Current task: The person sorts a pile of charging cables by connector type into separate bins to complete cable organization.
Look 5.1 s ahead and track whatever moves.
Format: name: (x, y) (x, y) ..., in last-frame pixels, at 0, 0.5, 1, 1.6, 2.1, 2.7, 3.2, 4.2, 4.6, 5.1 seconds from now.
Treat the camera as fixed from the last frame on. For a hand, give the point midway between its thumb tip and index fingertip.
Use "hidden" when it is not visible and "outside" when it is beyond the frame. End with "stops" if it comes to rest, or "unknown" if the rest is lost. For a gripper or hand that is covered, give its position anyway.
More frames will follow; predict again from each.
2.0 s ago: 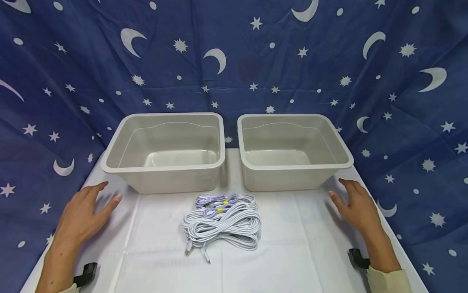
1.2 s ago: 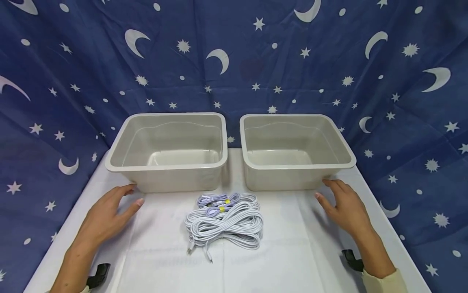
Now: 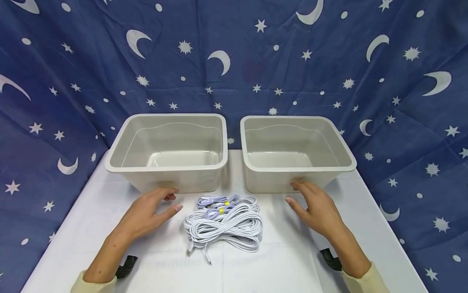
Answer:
small purple coiled cable: (212, 200) (212, 200) (212, 200) (212, 200) (212, 200) (212, 200) (211, 201) (212, 197) (207, 199) (202, 184)
left hand: (179, 198) (189, 203) (194, 206) (186, 189) (172, 171) stops
right hand: (289, 192) (274, 194) (262, 193) (248, 193) (236, 194) (222, 198) (217, 200) (215, 195) (213, 196) (211, 183)

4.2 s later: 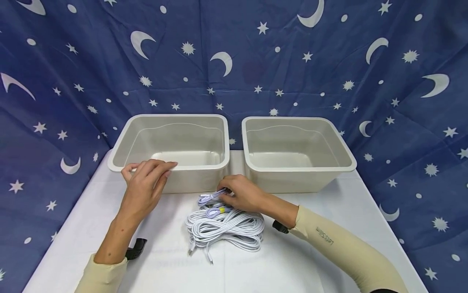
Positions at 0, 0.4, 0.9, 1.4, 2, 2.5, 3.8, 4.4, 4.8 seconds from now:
small purple coiled cable: (214, 197) (210, 198) (205, 183) (209, 164) (219, 160) hidden hidden hidden hidden
right hand: (217, 195) (215, 195) (214, 182) (216, 163) (215, 159) (215, 171) (217, 201) (218, 210) (217, 211)

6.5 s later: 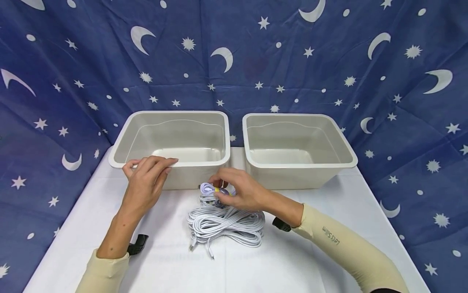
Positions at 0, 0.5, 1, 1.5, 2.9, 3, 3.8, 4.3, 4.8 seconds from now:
purple coiled cable with yellow tie: (215, 191) (212, 174) (211, 156) (215, 154) hidden hidden hidden hidden hidden
right hand: (212, 189) (212, 173) (211, 157) (214, 152) (219, 187) (219, 188) (223, 192) (227, 196) (227, 197)

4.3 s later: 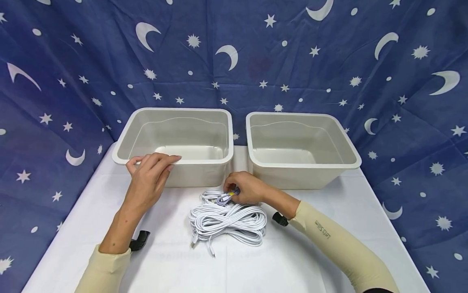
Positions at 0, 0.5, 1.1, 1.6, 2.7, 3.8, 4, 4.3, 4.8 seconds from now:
purple coiled cable with yellow tie: (231, 194) (231, 193) (230, 191) (228, 185) (222, 158) (214, 151) (221, 151) stops
right hand: (229, 195) (230, 195) (227, 192) (225, 186) (220, 160) (212, 151) (213, 151) (215, 153) (219, 159)

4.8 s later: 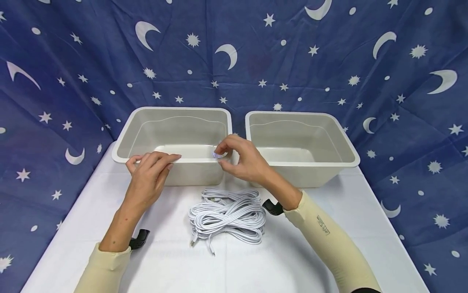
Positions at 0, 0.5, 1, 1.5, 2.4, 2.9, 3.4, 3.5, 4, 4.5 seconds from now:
left hand: (175, 161) (175, 161) (176, 161) (175, 160) (190, 167) (206, 168) (223, 164) (226, 164) (246, 162) (261, 162)
right hand: (218, 158) (223, 164) (226, 178) (231, 186) (240, 193) (247, 199) (247, 206) (246, 208) (241, 214) (235, 217)

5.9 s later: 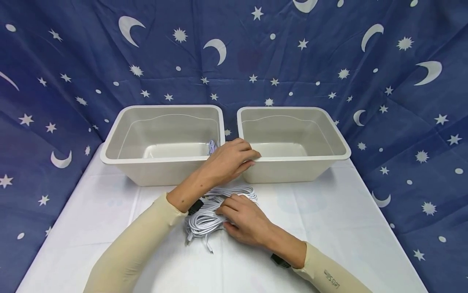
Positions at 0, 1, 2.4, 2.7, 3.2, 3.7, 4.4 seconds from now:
large white coiled cable: (225, 212) (229, 212) (275, 171) (284, 159) (295, 147) (300, 143) hidden
right hand: (220, 217) (230, 214) (274, 174) (283, 162) (295, 147) (300, 145) (286, 156)

